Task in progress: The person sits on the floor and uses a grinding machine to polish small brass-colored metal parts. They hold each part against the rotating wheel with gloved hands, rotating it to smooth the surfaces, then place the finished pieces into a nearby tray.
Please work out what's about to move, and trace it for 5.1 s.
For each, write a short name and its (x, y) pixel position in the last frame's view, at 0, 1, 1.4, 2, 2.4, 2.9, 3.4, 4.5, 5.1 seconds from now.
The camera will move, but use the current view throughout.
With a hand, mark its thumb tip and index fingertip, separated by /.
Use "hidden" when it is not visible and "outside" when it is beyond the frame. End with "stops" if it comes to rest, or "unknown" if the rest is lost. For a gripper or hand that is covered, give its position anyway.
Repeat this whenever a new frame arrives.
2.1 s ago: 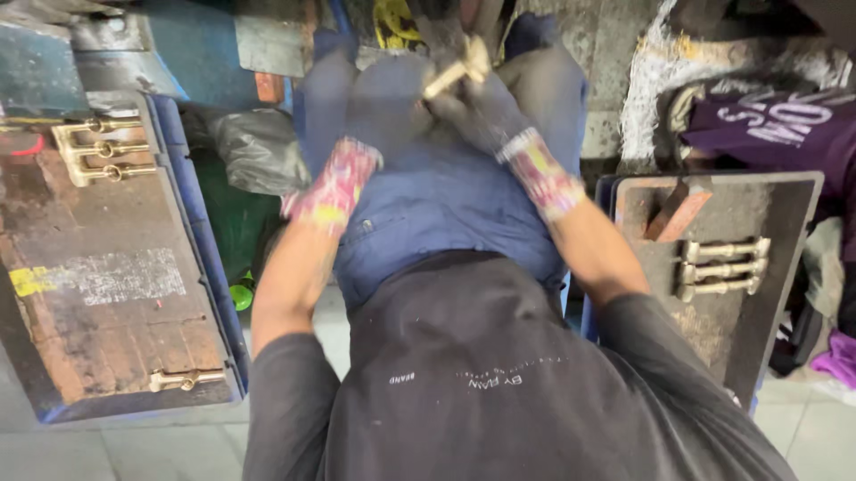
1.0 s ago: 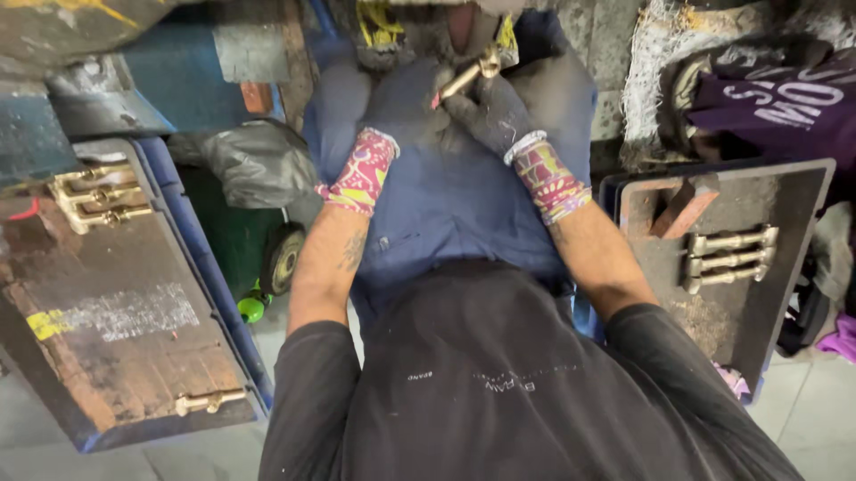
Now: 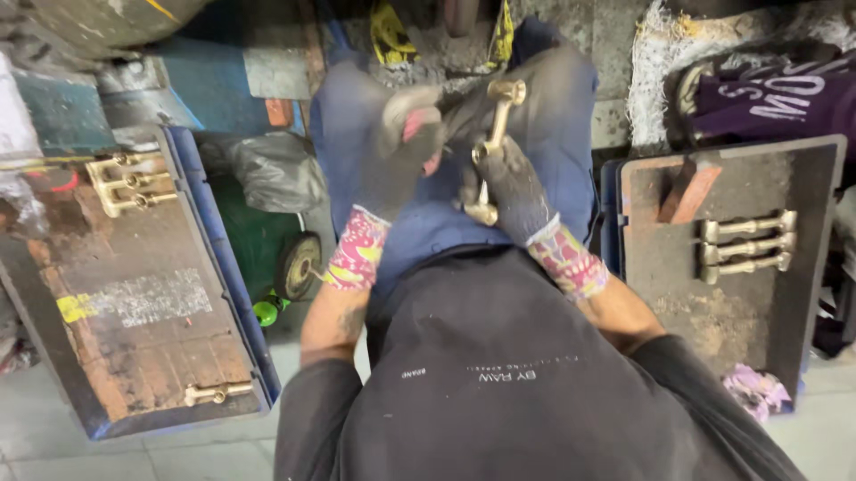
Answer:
brass faucet body fitting: (491, 150) (488, 79) (494, 83) (493, 88) (475, 82) (498, 89) (486, 80) (466, 100) (473, 105)
left hand: (444, 125)/(437, 94) (477, 92)/(482, 95) (490, 90)/(494, 86) (489, 101)/(493, 90) (471, 89)/(476, 89) (496, 92)/(496, 93) (484, 86)/(491, 86) (483, 120)/(468, 83) (484, 97)/(473, 87)
right hand: (468, 158)/(468, 154) (474, 96)/(476, 78) (484, 96)/(489, 89) (480, 111)/(502, 95) (464, 103)/(477, 89) (486, 107)/(505, 95) (471, 99)/(486, 88) (485, 134)/(485, 88) (459, 113)/(454, 108)

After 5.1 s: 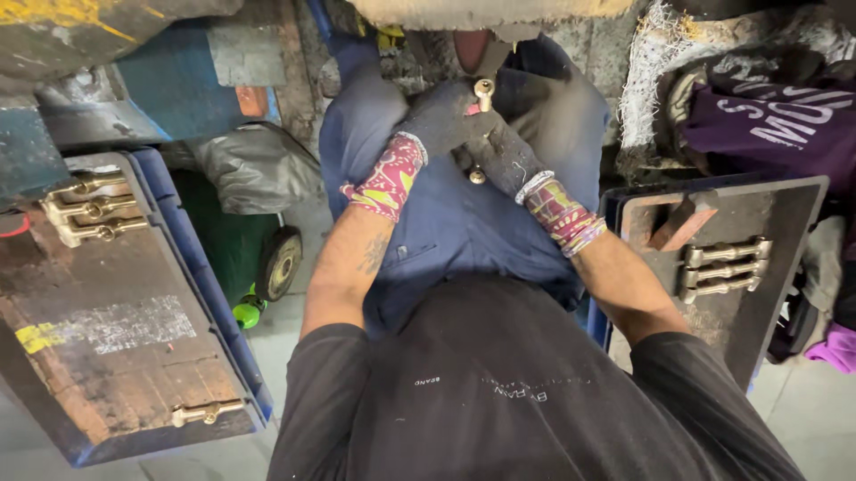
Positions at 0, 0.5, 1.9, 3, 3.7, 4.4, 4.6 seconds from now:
brass faucet body fitting: (480, 127) (464, 126) (453, 108) (455, 104) (432, 108) (494, 235) (486, 196)
left hand: (494, 120)/(480, 104) (481, 123)/(466, 101) (447, 110)/(435, 114) (448, 104)/(438, 95) (430, 100)/(421, 100) (521, 298)/(499, 262) (500, 237)/(482, 193)
right hand: (465, 137)/(459, 130) (458, 136)/(451, 117) (445, 125)/(453, 117) (441, 121)/(454, 113) (422, 117)/(426, 103) (520, 208)/(563, 186) (510, 205)/(544, 164)

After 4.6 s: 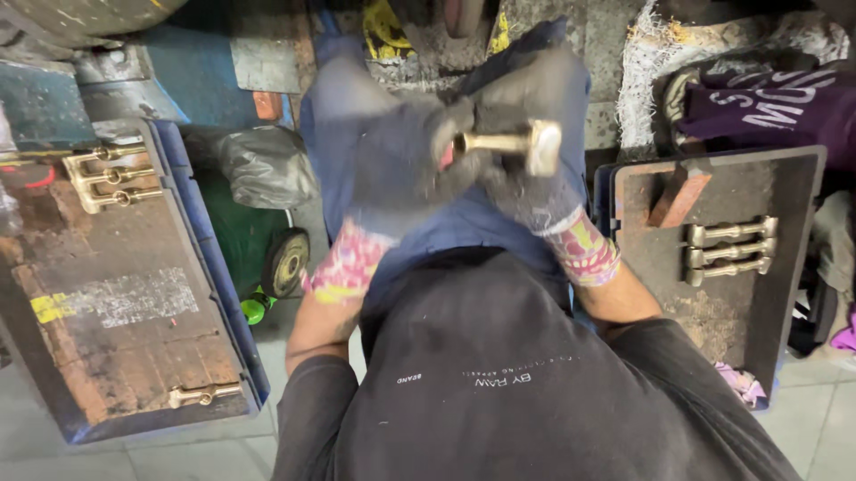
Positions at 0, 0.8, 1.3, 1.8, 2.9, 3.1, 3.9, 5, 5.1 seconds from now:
brass faucet body fitting: (471, 142) (473, 73) (466, 86) (447, 98) (512, 181) (493, 146) (459, 104) (521, 170) (531, 170)
left hand: (478, 159)/(460, 115) (465, 70)/(454, 64) (461, 77)/(449, 80) (450, 78)/(437, 86) (509, 195)/(499, 152) (496, 162)/(482, 123) (454, 99)/(452, 107) (526, 185)/(530, 137) (531, 192)/(519, 137)
right hand: (497, 164)/(529, 126) (452, 94)/(452, 82) (448, 108)/(451, 109) (440, 108)/(445, 102) (531, 184)/(522, 155) (509, 154)/(509, 124) (453, 116)/(454, 98) (547, 201)/(526, 149) (547, 192)/(529, 148)

